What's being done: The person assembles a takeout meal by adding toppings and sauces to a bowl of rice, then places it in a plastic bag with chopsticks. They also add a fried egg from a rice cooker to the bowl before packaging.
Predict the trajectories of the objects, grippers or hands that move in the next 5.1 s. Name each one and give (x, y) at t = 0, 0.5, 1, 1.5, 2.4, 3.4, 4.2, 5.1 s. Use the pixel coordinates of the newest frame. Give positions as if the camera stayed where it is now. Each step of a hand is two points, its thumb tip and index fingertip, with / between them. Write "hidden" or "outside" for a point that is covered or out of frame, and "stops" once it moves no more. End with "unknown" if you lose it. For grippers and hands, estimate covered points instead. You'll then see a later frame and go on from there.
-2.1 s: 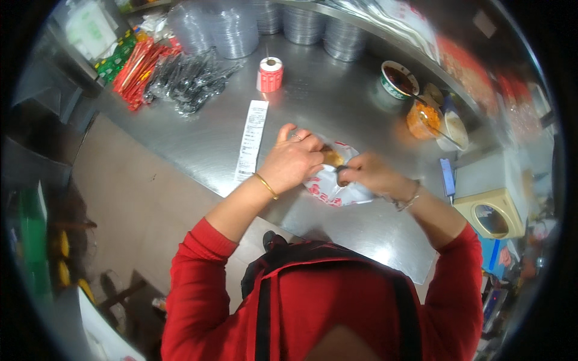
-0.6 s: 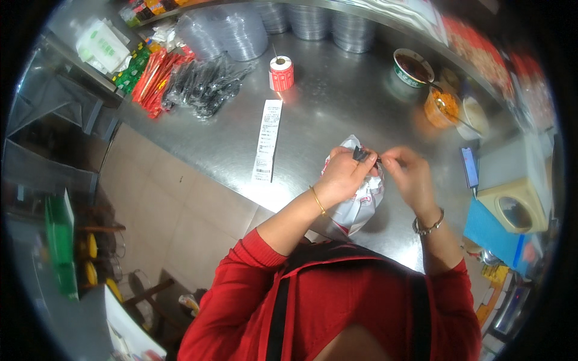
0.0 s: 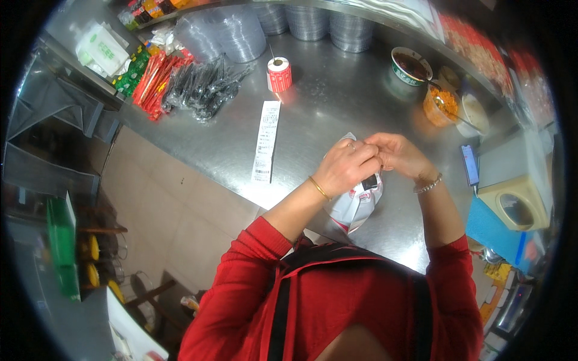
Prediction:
white and red plastic takeout bag: (356, 194) (353, 185) (353, 184) (344, 173) (343, 146) (341, 151) stops
small red and white sticker: hidden hidden hidden hidden hidden hidden (342, 85) (332, 134)
left hand: (371, 166)/(373, 164) (342, 176)/(340, 172) (318, 148)/(323, 162) (282, 134)/(289, 144) (287, 129)/(288, 132) (303, 82)/(303, 82) (328, 87)/(328, 91) (334, 103)/(337, 84)
right hand: (374, 157)/(363, 147) (395, 163)/(395, 164) (414, 145)/(403, 154) (414, 143)/(411, 149) (395, 109)/(396, 106) (307, 81)/(309, 81) (353, 85)/(343, 84) (343, 128)/(342, 125)

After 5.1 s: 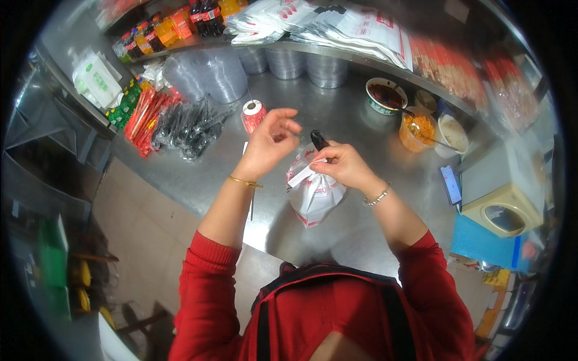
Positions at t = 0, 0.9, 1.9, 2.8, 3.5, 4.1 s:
white and red plastic takeout bag: (315, 190) (320, 188) (321, 167) (313, 177) (311, 173) (311, 170)
long paper receipt: (250, 194) (250, 194) (258, 166) (314, 161) (324, 165) (317, 155)
small red and white sticker: (303, 175) (316, 177) hidden (328, 140) (325, 132) (315, 130)
left hand: (302, 146)/(305, 128) (311, 159)/(318, 150) (324, 154)/(331, 148) (318, 130)/(318, 135) (318, 125)/(314, 125) (317, 124)/(311, 129)
right hand: (312, 168)/(312, 165) (321, 159)/(320, 157) (257, 153)/(261, 153) (325, 162)/(315, 145) (328, 134)/(328, 133) (314, 135)/(319, 129)

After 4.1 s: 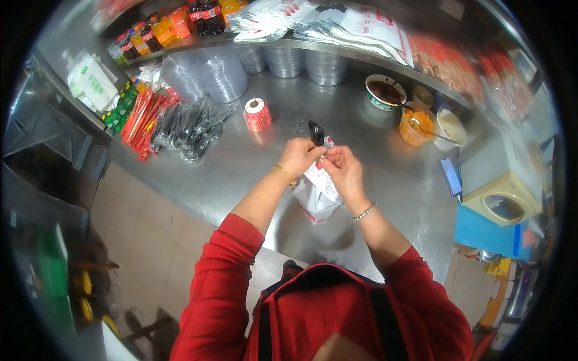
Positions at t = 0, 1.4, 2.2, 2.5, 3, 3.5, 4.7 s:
white and red plastic takeout bag: (317, 192) (205, 217) (137, 267) (148, 269) (138, 255) (118, 276) (101, 251)
long paper receipt: (325, 182) (184, 207) (122, 274) (132, 273) (123, 269) (110, 288) (95, 250)
small red and white sticker: (322, 155) hidden (115, 237) (121, 233) (115, 220) (71, 230) (78, 237)
green foam box lid: hidden (29, 231) (29, 231) (29, 231) (29, 231) (32, 261) hidden
left hand: (324, 149)/(317, 153) (180, 297)/(183, 300) outside (214, 351)/(218, 356) (94, 267)/(81, 266) (67, 265)/(50, 253) unknown
right hand: (321, 161)/(326, 155) (183, 170)/(190, 171) (112, 237)/(118, 233) (119, 232)/(123, 230) (113, 219)/(116, 214) (65, 232)/(81, 231) (79, 238)/(72, 229)

